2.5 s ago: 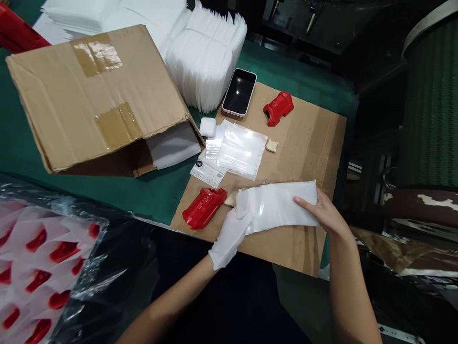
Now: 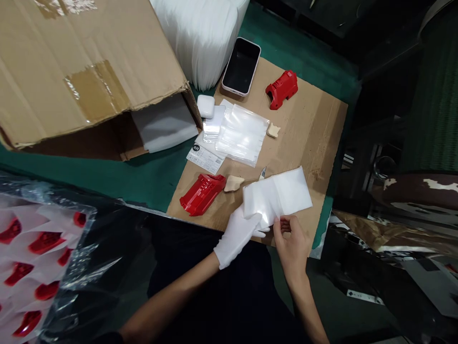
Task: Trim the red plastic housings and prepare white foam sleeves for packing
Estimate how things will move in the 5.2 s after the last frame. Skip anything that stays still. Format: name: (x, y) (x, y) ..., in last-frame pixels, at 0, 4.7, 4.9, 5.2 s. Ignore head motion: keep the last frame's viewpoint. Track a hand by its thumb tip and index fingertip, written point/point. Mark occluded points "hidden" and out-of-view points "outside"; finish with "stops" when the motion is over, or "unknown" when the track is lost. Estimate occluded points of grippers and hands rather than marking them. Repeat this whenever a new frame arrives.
bunch of white foam sleeves: (276, 196) (334, 240) (338, 233) (329, 219)
left hand: (265, 217)/(261, 205) (295, 209)/(285, 223) (302, 209)/(292, 225) (318, 246)/(316, 182)

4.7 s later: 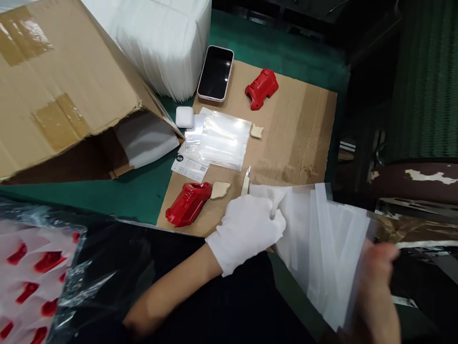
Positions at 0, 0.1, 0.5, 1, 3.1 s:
bunch of white foam sleeves: (315, 244) (319, 236) (312, 220) (311, 233) (264, 297)
left hand: (276, 211)/(265, 228) (283, 211)/(273, 229) (302, 250)/(296, 181) (294, 244)/(289, 179) (248, 288)/(248, 256)

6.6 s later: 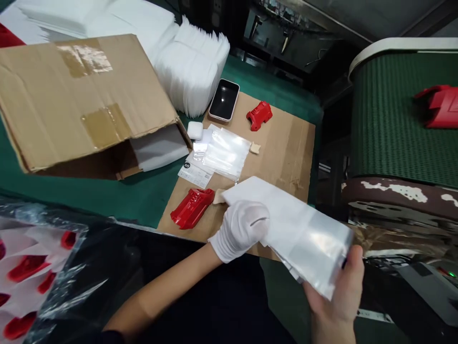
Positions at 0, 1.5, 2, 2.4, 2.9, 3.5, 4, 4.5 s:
bunch of white foam sleeves: (288, 229) (283, 231) (284, 231) (281, 230) (259, 215) (257, 220) (258, 216) (253, 215)
left hand: (269, 217)/(269, 216) (280, 237)/(278, 243) (267, 242)/(271, 243) (263, 254)/(257, 266) (259, 239)/(249, 255) (250, 202)/(247, 212) (251, 207)/(247, 217) (253, 231)/(242, 243)
right hand: (352, 240)/(314, 217) (291, 246)/(290, 252) (294, 244)/(298, 255) (292, 238)/(294, 242) (271, 215)/(273, 217) (263, 213)/(267, 219) (260, 217)/(272, 226) (261, 215)/(270, 226)

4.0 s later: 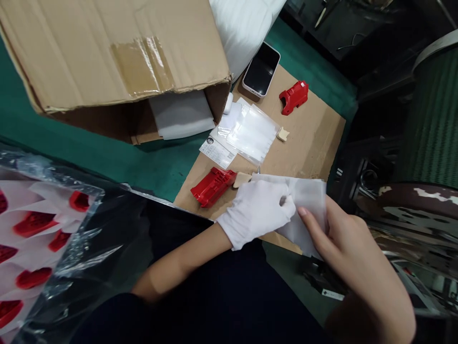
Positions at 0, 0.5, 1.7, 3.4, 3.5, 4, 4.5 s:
bunch of white foam sleeves: (293, 208) (288, 206) (294, 210) hidden hidden (238, 199) (277, 201)
red plastic housing: outside outside outside outside outside (309, 139) (314, 128)
left hand: (286, 198)/(278, 208) (285, 222)/(272, 233) (283, 187)/(277, 200) unknown
right hand: (301, 210)/(309, 221) (302, 209)/(309, 221) (304, 197)/(306, 212) outside outside (297, 154)/(332, 121) (308, 172)/(312, 132)

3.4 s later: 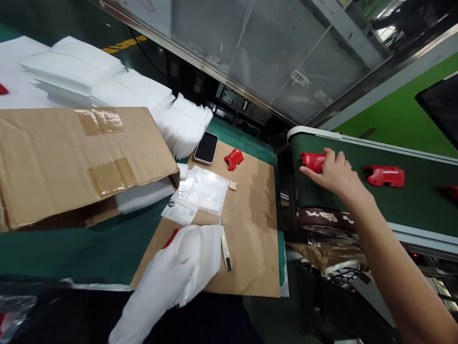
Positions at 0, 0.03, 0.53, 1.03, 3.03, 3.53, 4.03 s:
bunch of white foam sleeves: hidden hidden (199, 253) (228, 246) (237, 326) (238, 328) (231, 330)
red plastic housing: (315, 162) (314, 162) (250, 185) (253, 175) stops
right hand: (306, 161)/(328, 150) (305, 161)/(327, 152) (244, 198)/(258, 173) (245, 215)/(244, 185) (226, 317)/(242, 322) (231, 310)/(243, 321) (235, 308)/(243, 307)

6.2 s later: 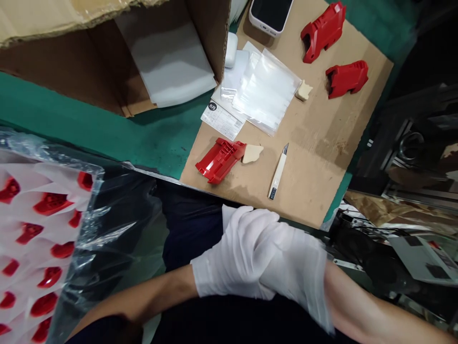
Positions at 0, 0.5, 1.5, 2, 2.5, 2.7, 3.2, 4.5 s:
bunch of white foam sleeves: (293, 268) (291, 221) (292, 242) (289, 222) (286, 218) (283, 218) (288, 222) (226, 193)
left hand: (280, 280)/(279, 230) (294, 235)/(307, 202) (277, 229)/(262, 250) (276, 207)/(260, 212) (267, 207)/(257, 223) (265, 203)/(255, 219) (269, 216)/(257, 234) (209, 208)/(198, 241)

